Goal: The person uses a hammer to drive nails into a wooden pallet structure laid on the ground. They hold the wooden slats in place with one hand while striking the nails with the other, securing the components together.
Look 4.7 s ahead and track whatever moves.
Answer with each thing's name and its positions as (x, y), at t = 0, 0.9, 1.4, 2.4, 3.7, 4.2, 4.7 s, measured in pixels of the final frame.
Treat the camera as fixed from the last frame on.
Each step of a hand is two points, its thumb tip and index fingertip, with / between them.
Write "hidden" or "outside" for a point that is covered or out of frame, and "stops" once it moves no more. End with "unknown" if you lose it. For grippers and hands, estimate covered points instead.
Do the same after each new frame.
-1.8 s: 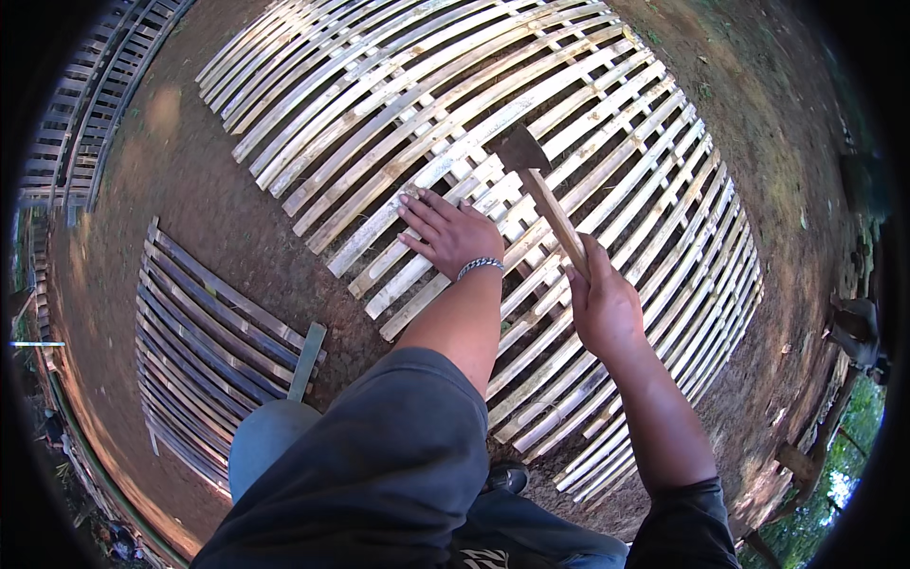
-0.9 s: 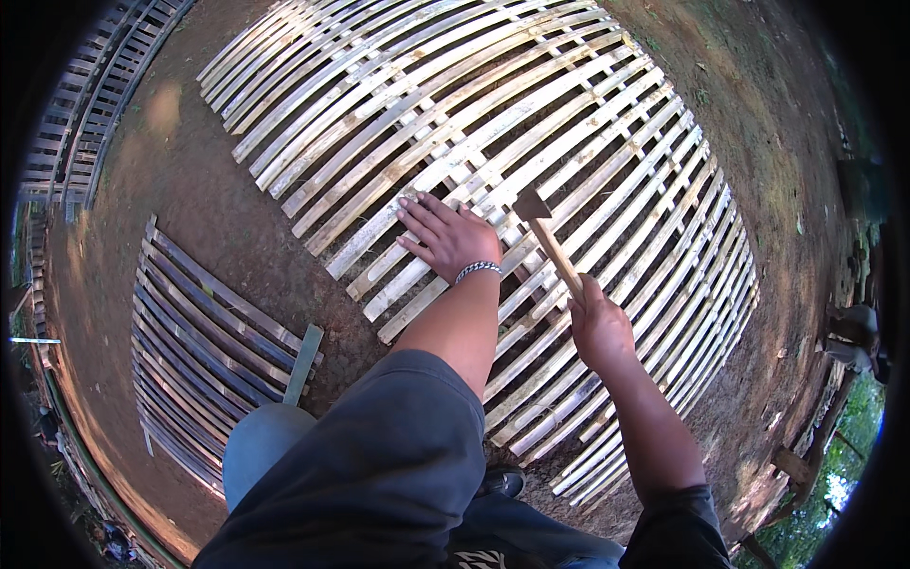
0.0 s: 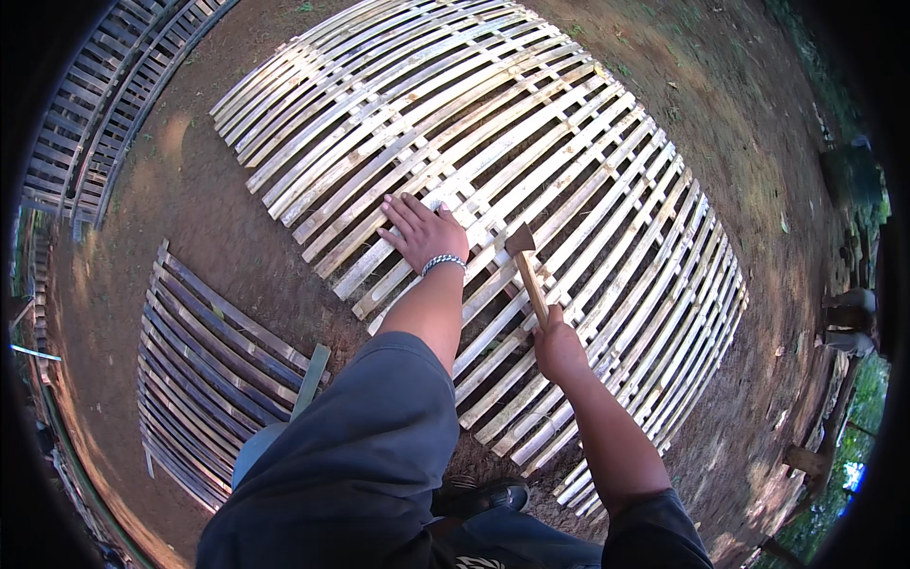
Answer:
wooden-handled hatchet: (530, 277) (531, 228) (527, 246) (515, 235) (536, 233) (507, 247) (512, 239)
right hand: (537, 330)/(551, 319) (549, 279)/(559, 261) (507, 295)/(526, 287) (511, 289)/(528, 279) (535, 291)/(550, 271) (547, 283)/(542, 259) (566, 280)/(559, 265)

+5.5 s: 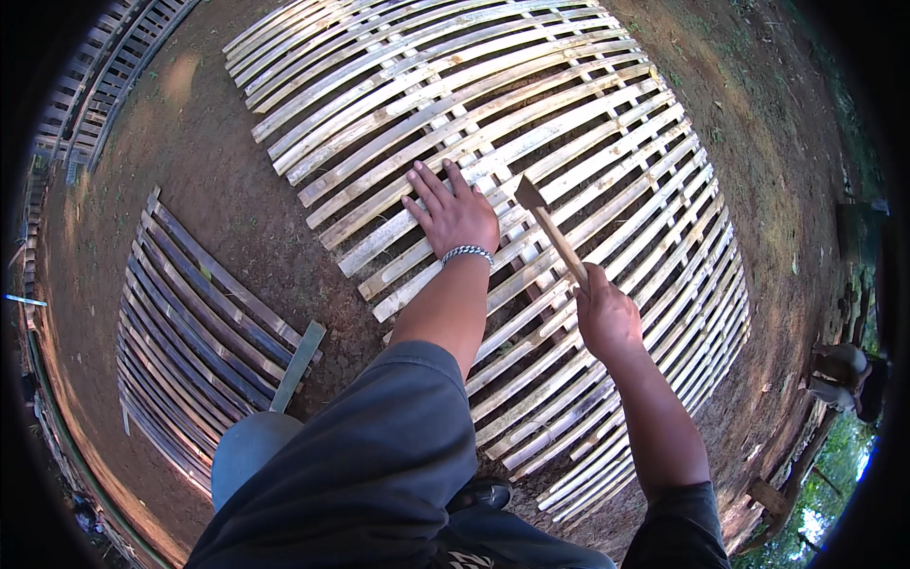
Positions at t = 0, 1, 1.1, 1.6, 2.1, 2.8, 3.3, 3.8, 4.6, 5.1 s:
wooden-handled hatchet: (552, 232) (560, 192) (578, 191) (619, 233) (514, 217) (553, 203) (549, 218) (527, 211) (530, 189) (538, 224)
right hand: (578, 290)/(586, 267) (554, 253)/(568, 239) (561, 248)/(573, 239) (549, 259)/(559, 263) (505, 272)/(524, 267) (538, 260)/(550, 257) (526, 274)/(540, 269) (571, 250)/(570, 228) (562, 253)/(573, 232) (564, 272)/(576, 256)

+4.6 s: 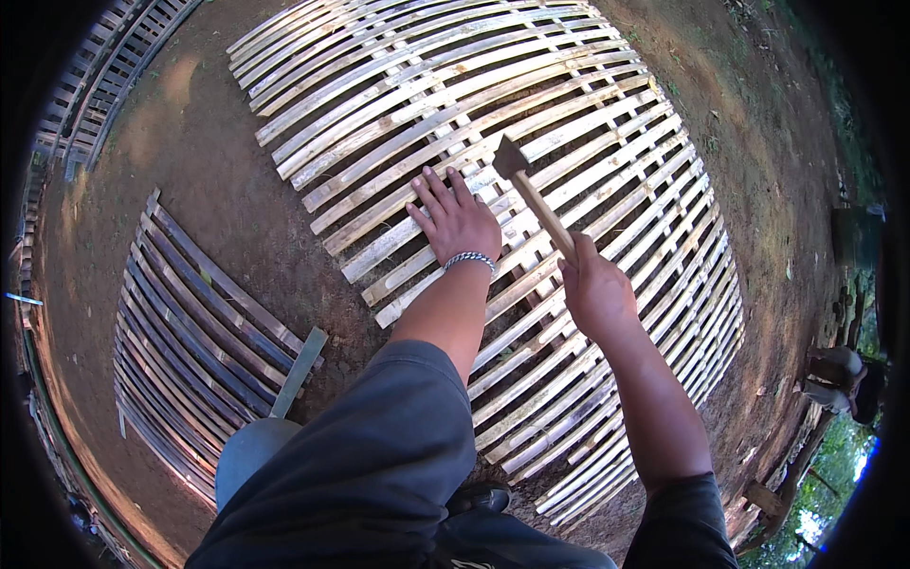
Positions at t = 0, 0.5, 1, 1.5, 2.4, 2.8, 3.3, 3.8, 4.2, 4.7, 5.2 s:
wooden-handled hatchet: (536, 202) (542, 237) (572, 199) (561, 254) (529, 189) (554, 178) (562, 207) (528, 196) (563, 184) (515, 207) (507, 181)
right hand: (566, 265)/(577, 245) (567, 283)/(579, 268) (574, 267)/(585, 252) (545, 301)/(562, 292) (532, 250)/(547, 237) (539, 236)/(545, 234) (520, 249)/(526, 257) (512, 249)/(524, 249) (522, 243)/(535, 248) (519, 257)/(534, 250) (548, 246)/(555, 220)

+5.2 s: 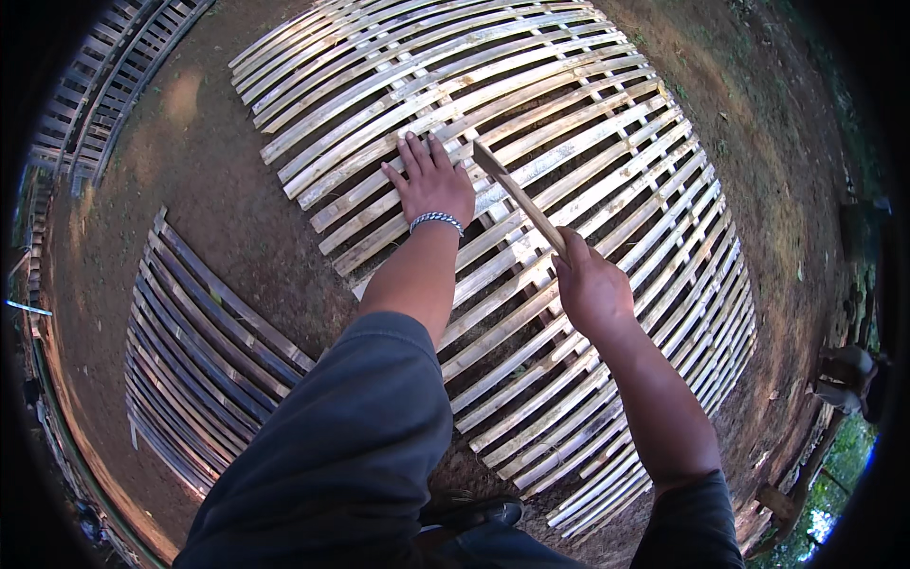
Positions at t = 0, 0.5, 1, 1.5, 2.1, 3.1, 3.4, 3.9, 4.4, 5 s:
wooden-handled hatchet: (519, 198) (530, 234) (565, 191) (553, 152) (527, 195) (520, 197) (521, 197) (521, 170) (537, 144) (541, 176)
right hand: (561, 264)/(568, 237) (559, 281)/(572, 268) (572, 253)/(585, 241) (552, 212)/(563, 208) (526, 237)/(535, 240) (529, 244)/(547, 233) (527, 252)/(544, 239) (537, 239)/(553, 221) (547, 226)/(561, 203) (545, 250)/(560, 231)

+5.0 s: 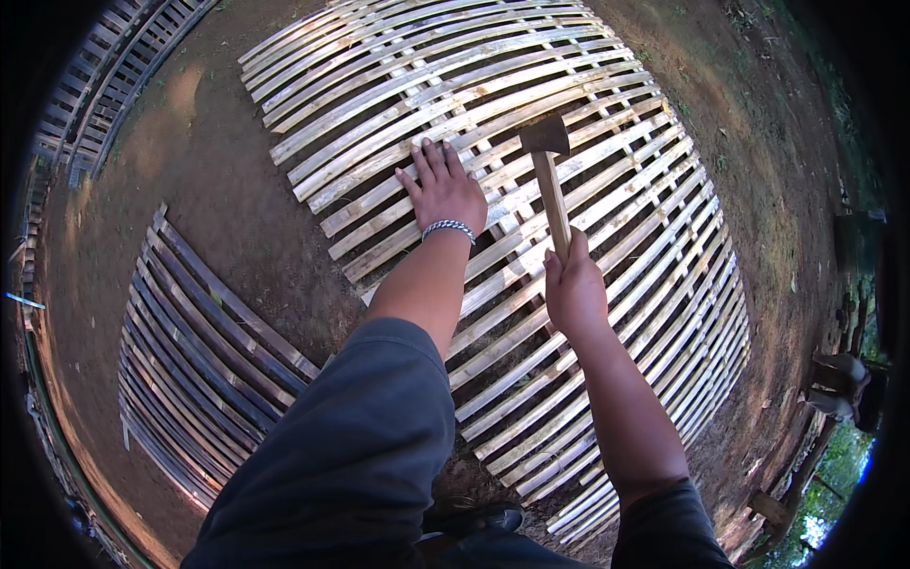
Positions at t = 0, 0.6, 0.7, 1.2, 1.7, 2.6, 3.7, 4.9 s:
wooden-handled hatchet: (550, 186) (542, 218) (558, 185) (538, 150) (608, 146) (497, 177) (519, 176) (494, 134)
left hand: (469, 175)/(444, 141) (467, 172)/(438, 131) (468, 177)/(437, 133) (486, 214)/(442, 135) stops
right hand: (552, 259)/(567, 240) (535, 271)/(550, 263) (548, 244)/(560, 237) (541, 215)/(557, 201) (559, 197)/(566, 198) (505, 228)/(524, 212) (539, 234)/(552, 219) (542, 200)/(549, 182)

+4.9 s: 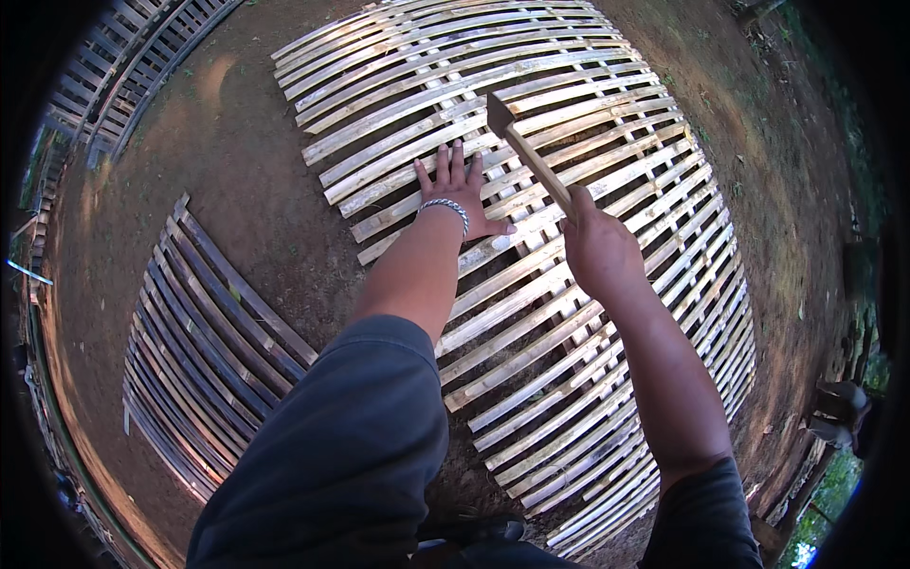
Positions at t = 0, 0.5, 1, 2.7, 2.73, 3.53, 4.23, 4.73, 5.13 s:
wooden-handled hatchet: (529, 156) (549, 195) (553, 213) (532, 184) (529, 183) (542, 148) (538, 145) (519, 137) (525, 180)
right hand: (571, 224)/(578, 207) (569, 257)/(581, 240) (560, 271)/(574, 255) (514, 221)/(527, 222) (505, 226)/(517, 226) (532, 214)/(554, 199) (550, 214)/(564, 200) (566, 199)/(574, 185) (561, 218)/(572, 204)

